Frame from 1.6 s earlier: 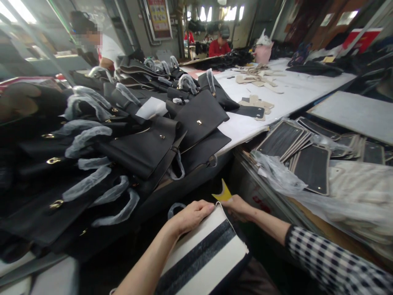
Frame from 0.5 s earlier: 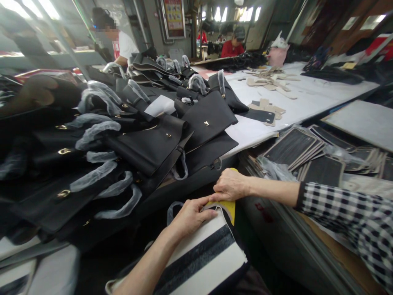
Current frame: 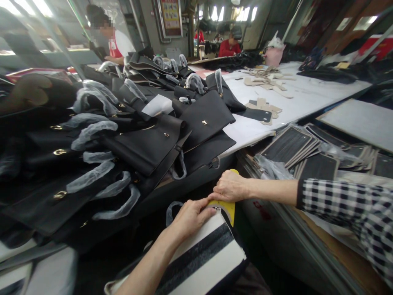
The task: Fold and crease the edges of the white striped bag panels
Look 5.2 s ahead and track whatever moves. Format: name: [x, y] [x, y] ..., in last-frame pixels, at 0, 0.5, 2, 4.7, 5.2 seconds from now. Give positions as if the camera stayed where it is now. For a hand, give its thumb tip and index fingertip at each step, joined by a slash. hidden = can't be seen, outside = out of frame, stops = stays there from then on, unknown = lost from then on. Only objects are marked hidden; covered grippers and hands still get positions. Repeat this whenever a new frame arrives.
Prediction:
black bag with white striped panel: [193, 258] [194, 260] [183, 264] hidden hidden
yellow notched scraper tool: [228, 205] [231, 209] [226, 196] [101, 270] [100, 275]
right hand: [209, 197]/[221, 194] [212, 198]/[224, 198] [218, 208]/[215, 204] outside/[96, 269] outside/[99, 277]

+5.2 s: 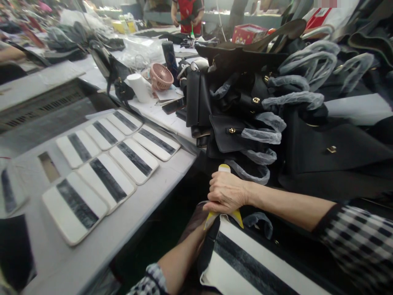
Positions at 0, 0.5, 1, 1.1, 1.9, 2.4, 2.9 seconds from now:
black bag with white striped panel: hidden hidden [266, 276] [266, 276] [271, 284] [269, 279] [266, 280]
yellow notched scraper tool: [224, 206] [225, 207] [228, 208] [228, 209] [251, 232] [243, 204] [233, 207]
right hand: [203, 210]/[217, 203] [204, 208]/[218, 204] [207, 208]/[221, 205] [207, 208]/[222, 206] [230, 206]/[234, 215] [236, 218]/[222, 197] [224, 221]/[217, 211]

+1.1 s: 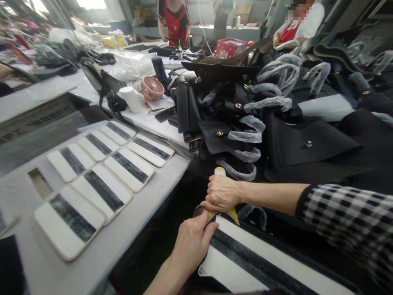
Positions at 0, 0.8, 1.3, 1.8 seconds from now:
yellow notched scraper tool: [222, 205] [243, 224] [233, 198] [225, 202]
left hand: [214, 221]/[212, 224] [213, 211]/[220, 209] [218, 216]/[220, 208] [219, 215]/[221, 209]
right hand: [202, 206]/[216, 203] [223, 202]/[228, 211] [227, 211]/[215, 194] [218, 216]/[212, 208]

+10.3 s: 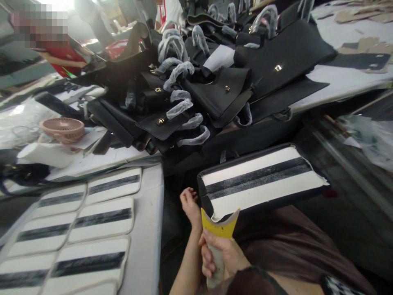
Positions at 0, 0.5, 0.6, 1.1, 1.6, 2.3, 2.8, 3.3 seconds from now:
yellow notched scraper tool: [219, 231] [220, 230] [220, 230] [222, 232] [224, 233] [227, 232] [229, 229] [232, 225]
left hand: [204, 197]/[206, 193] [202, 222]/[218, 219] [205, 226]/[216, 219] [210, 232]/[210, 217] [215, 230]/[210, 216] [220, 229]/[211, 213] [223, 228]/[212, 212] [225, 226]/[213, 210]
right hand: [206, 230]/[201, 243] [205, 231]/[200, 245] [205, 232]/[200, 245] [208, 232]/[203, 246] [210, 232]/[205, 247] [212, 231]/[208, 248] [215, 228]/[212, 247] [218, 226]/[222, 247]

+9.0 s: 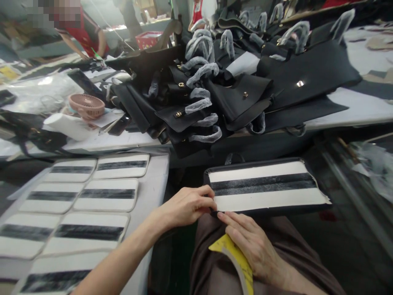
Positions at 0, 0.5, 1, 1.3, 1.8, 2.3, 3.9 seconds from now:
left hand: [208, 208]/[217, 213] [212, 209]/[214, 212] [213, 212]/[214, 211] [214, 212]/[215, 212] [212, 213]/[216, 213] [213, 211]/[212, 210] [212, 210]/[220, 202]
right hand: [229, 246]/[222, 232] [231, 246]/[224, 234] [233, 239]/[223, 233] [234, 238]/[223, 232] [234, 238]/[223, 232] [234, 238]/[222, 230] [229, 235]/[217, 227]

